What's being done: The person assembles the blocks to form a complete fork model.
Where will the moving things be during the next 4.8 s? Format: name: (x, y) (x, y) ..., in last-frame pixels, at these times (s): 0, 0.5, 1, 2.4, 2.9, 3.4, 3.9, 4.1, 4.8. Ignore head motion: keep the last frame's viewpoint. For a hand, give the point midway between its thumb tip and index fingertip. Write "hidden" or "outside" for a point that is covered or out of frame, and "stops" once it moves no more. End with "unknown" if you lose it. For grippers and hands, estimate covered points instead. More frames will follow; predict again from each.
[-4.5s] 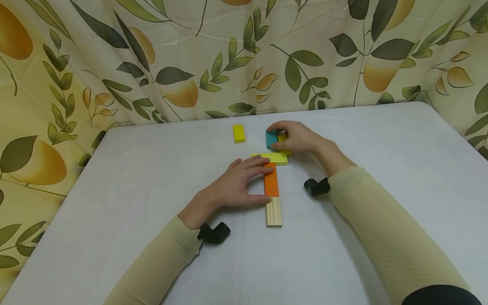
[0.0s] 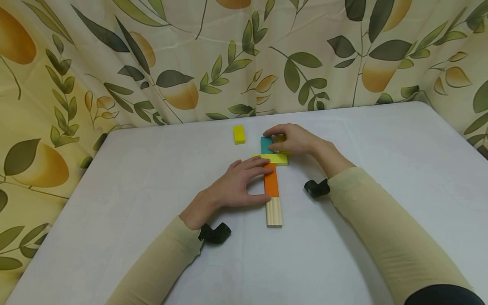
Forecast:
left hand: (280, 183) (280, 183) (276, 178) (252, 148) (249, 142) (246, 135) stops
right hand: (275, 142) (279, 140) (284, 140) (279, 154) (275, 158) (275, 162) stops

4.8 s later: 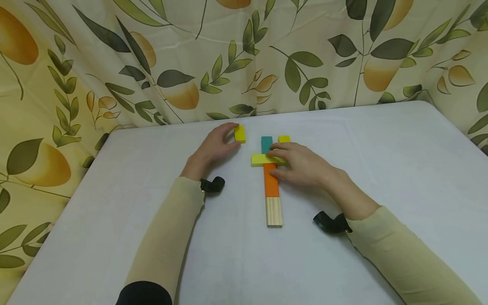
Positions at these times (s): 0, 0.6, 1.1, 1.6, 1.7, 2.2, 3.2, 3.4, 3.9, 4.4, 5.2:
short yellow wooden block: (239, 134) (239, 134) (241, 135) (242, 135) (242, 136) (244, 138) (247, 142) (247, 143) (249, 145) stops

